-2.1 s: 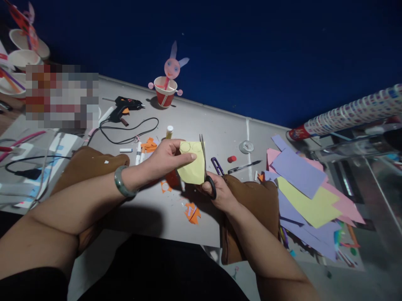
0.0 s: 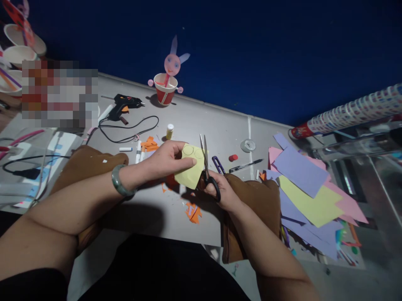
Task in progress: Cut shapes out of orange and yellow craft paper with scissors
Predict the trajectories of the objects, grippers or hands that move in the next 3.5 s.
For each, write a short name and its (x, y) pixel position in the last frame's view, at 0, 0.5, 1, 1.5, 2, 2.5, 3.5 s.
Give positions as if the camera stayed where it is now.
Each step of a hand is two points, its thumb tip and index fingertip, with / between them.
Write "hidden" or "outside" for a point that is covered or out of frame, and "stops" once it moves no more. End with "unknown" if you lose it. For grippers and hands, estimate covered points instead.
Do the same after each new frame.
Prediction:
small yellow paper with drawn circles: (190, 166) (190, 166) (190, 166) (189, 161) (187, 157) (186, 154) (182, 149)
left hand: (197, 163)/(194, 162) (197, 163)/(194, 162) (197, 164)/(195, 161) (196, 160)/(195, 158) (194, 157)/(191, 156) (192, 155)/(185, 155) (190, 147)/(181, 145)

